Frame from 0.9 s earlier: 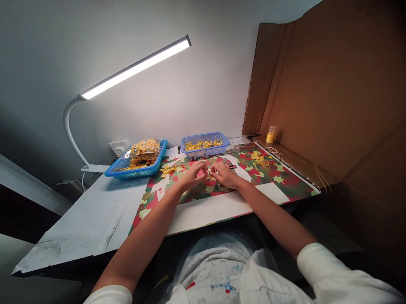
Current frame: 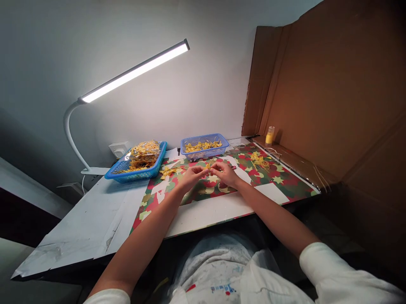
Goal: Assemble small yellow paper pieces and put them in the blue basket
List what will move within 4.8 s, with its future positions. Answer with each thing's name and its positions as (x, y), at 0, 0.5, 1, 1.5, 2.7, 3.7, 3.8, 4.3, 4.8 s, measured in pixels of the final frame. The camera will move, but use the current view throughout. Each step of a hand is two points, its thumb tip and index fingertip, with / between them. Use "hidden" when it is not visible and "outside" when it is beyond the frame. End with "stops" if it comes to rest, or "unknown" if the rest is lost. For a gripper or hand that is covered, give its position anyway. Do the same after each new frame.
left hand: (210, 170)/(207, 176) (207, 167)/(206, 175) (210, 173)/(210, 170) (213, 172)/(210, 173) (209, 172)/(207, 178) (189, 170)/(190, 166) (189, 172)/(190, 169) (181, 168)/(183, 166) (198, 183)/(201, 176)
right hand: (210, 170)/(210, 172) (211, 169)/(211, 173) (210, 169)/(211, 173) (211, 168)/(211, 172) (207, 179)/(210, 176) (219, 167)/(218, 168) (219, 167)/(218, 169) (216, 171)/(214, 173) (221, 164)/(216, 165)

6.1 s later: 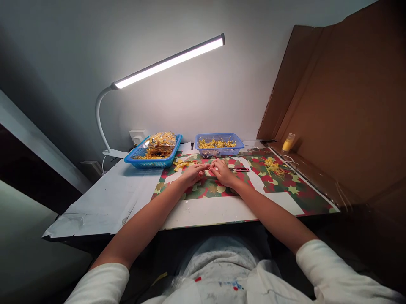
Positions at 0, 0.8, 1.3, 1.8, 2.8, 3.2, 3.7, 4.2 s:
pink thread snips: (239, 170) (239, 170) (239, 168) (219, 165) (220, 167) (221, 166) (219, 166) (218, 168)
left hand: (210, 164)/(210, 167) (207, 162)/(208, 164) (212, 168)/(204, 162) (211, 168)/(201, 163) (214, 171)/(204, 166) (214, 173)/(204, 168) (214, 175)/(204, 169) (202, 160)/(195, 160)
right hand: (210, 168)/(211, 171) (211, 169)/(211, 171) (234, 169)/(240, 170) (218, 162)/(217, 167) (216, 167)/(220, 175) (212, 171)/(213, 173) (212, 171)/(215, 174) (212, 166)/(212, 172)

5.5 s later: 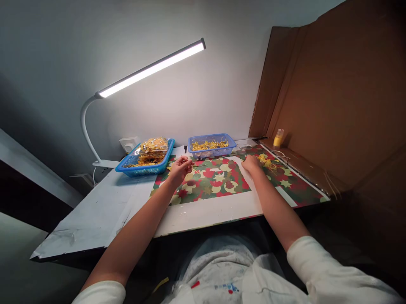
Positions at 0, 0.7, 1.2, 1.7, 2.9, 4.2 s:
small yellow paper piece: hidden hidden hidden (187, 167) (204, 169) (206, 168)
left hand: (193, 161)/(186, 162) (215, 181)/(211, 182) (219, 188)/(215, 189) (190, 171)/(191, 167) (207, 171)/(201, 171) (207, 170)/(201, 172)
right hand: (244, 163)/(246, 161) (206, 166)/(201, 171) (229, 147)/(230, 156) unknown

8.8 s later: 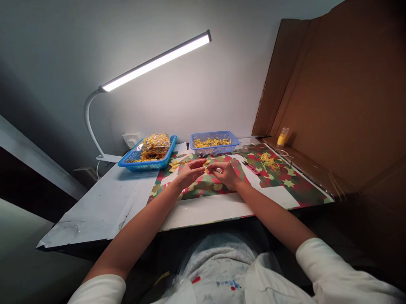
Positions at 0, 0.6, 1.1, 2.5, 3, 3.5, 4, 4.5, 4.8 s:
left hand: (205, 168)/(205, 161) (205, 170)/(206, 162) (206, 170)/(207, 163) (204, 169)/(205, 161) (204, 170)/(205, 161) (206, 170)/(208, 163) (210, 175)/(210, 169) stops

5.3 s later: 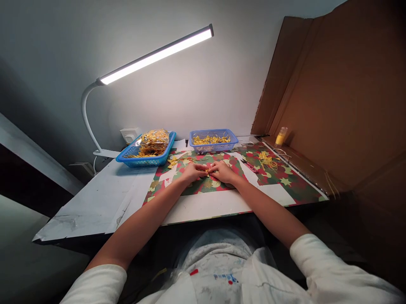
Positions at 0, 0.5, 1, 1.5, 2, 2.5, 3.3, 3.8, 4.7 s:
left hand: (210, 175)/(209, 170) (210, 175)/(210, 172) (209, 175)/(211, 172) (209, 175)/(211, 172) (209, 176)/(210, 171) (198, 168)/(202, 162) (205, 161)/(204, 155) (206, 160)/(202, 156) (192, 161)/(189, 160)
right hand: (209, 173)/(206, 174) (208, 171)/(205, 171) (208, 166)/(207, 168) (208, 169)/(207, 171) (244, 136)/(244, 139) (230, 143)/(231, 145) (221, 151)/(223, 154) (220, 152)/(221, 156) (213, 161)/(215, 164)

